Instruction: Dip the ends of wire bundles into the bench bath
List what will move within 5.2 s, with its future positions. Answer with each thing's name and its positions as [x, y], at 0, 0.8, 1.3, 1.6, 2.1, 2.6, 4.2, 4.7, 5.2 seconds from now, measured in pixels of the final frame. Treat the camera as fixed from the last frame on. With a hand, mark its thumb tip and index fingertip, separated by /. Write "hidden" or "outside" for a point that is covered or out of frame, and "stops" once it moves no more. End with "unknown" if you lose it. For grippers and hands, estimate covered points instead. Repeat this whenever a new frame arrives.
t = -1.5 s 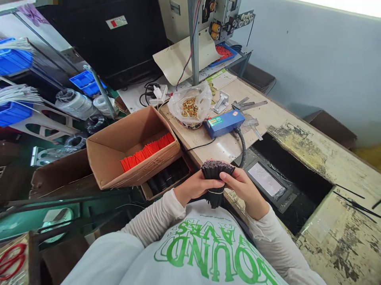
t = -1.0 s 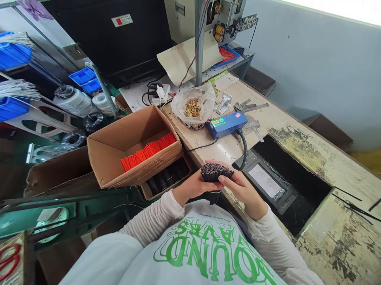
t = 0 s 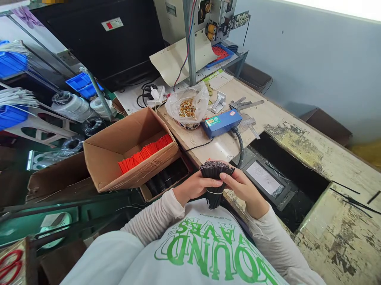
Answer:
black wire bundle: [215, 180] [220, 176] [225, 167] [212, 162] [168, 181] [179, 171] hidden hidden hidden
left hand: [224, 184]/[227, 174] [230, 187]/[230, 176] [229, 175]/[227, 169] [217, 175]/[215, 170] [173, 181]/[173, 182] [185, 170]/[180, 171] [157, 192]/[155, 192] outside outside
right hand: [219, 174]/[208, 165] [224, 174]/[212, 164] [237, 173]/[235, 161] [232, 173]/[232, 168] [217, 168]/[219, 167] [219, 168]/[220, 167] unknown

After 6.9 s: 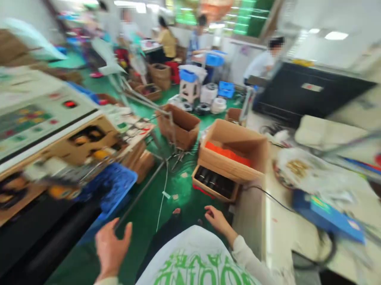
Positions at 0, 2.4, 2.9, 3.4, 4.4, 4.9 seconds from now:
orange wire bundle: hidden outside outside outside [330, 246] [319, 237]
right hand: [208, 215]/[205, 210] outside outside outside [304, 233]/[306, 227] [297, 231]/[296, 227]

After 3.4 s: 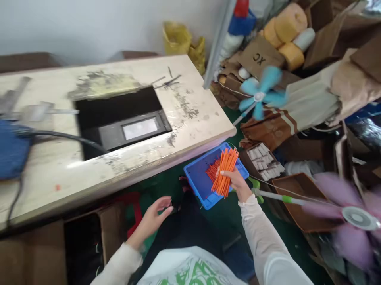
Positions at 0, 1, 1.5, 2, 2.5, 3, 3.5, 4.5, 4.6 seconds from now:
orange wire bundle: [225, 172] [5, 190] [19, 188] outside [35, 180] [14, 183] [17, 189] [47, 180] [27, 187]
left hand: [173, 208]/[171, 201] [32, 196]/[12, 172] [21, 186]/[32, 172] outside [38, 173]/[6, 170] [14, 179]/[15, 169] [18, 178]/[21, 180] [45, 179]/[46, 173] [10, 182]/[17, 181]
right hand: [220, 173]/[220, 170] [14, 215]/[9, 208] [40, 204]/[37, 202] [9, 210]/[7, 192] [48, 190]/[49, 184] [31, 205]/[34, 200] [32, 211]/[33, 202] [66, 201]/[56, 197] [70, 191]/[51, 185]

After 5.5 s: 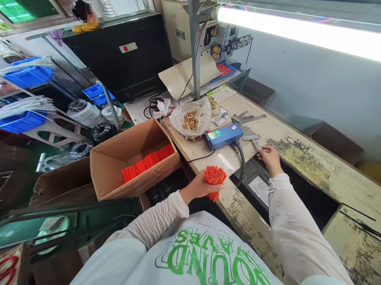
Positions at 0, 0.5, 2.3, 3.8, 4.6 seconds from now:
orange wire bundle: [214, 180] [221, 181] [220, 194] [233, 189] [232, 174]
flat metal scraper strip: [257, 146] [276, 190] [268, 150] [254, 141] [254, 141]
left hand: [228, 189]/[221, 187] [233, 186]/[228, 179] [232, 194]/[229, 185] [221, 193]/[241, 201] [247, 179]/[245, 162]
right hand: [258, 148]/[261, 148] [280, 188]/[278, 191] [274, 154]/[273, 151] unknown

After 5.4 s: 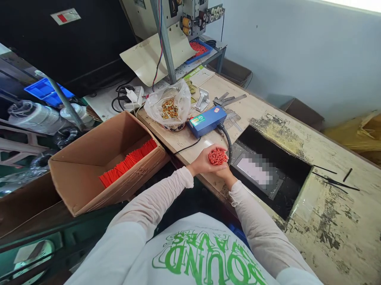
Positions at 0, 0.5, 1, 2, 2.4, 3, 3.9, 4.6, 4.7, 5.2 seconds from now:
orange wire bundle: [218, 158] [217, 158] [219, 163] [220, 162] [217, 165] [224, 155] [218, 155] [232, 183] [234, 183] [273, 170]
left hand: [228, 171]/[226, 152] [227, 166]/[224, 160] [235, 169]/[230, 164] [233, 162]/[231, 150] [228, 162]/[228, 155] [231, 169]/[230, 157] [229, 165]/[227, 160] [250, 194]/[245, 183] [252, 195]/[248, 184] [219, 158]/[217, 152]
right hand: [205, 165]/[206, 158] [204, 164]/[206, 160] [209, 173]/[207, 165] [211, 173]/[212, 170] [211, 173]/[207, 169] [207, 165]/[209, 157] [205, 169]/[207, 165] [234, 168]/[236, 166] [238, 168]/[241, 167] [288, 158]/[291, 161]

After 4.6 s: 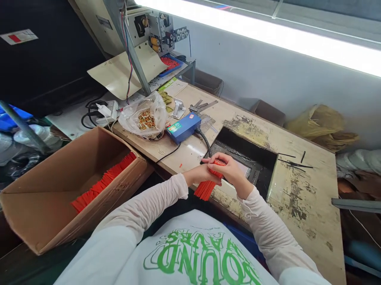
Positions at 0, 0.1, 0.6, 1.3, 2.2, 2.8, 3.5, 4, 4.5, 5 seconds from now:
orange wire bundle: [210, 180] [212, 180] [244, 163] [233, 157] [232, 156] [235, 173] [243, 162] [243, 161] [248, 160] [235, 176]
left hand: [225, 187]/[221, 179] [227, 188]/[225, 179] [198, 160]/[196, 156] [194, 172]/[192, 166] stops
right hand: [208, 166]/[211, 164] [212, 165]/[215, 165] [252, 151]/[256, 153] [235, 150]/[236, 150] [233, 149]/[234, 150] [240, 176]/[240, 176] [247, 155]/[248, 156] [246, 155]/[247, 155] [250, 158]/[251, 159] [239, 180]/[238, 182]

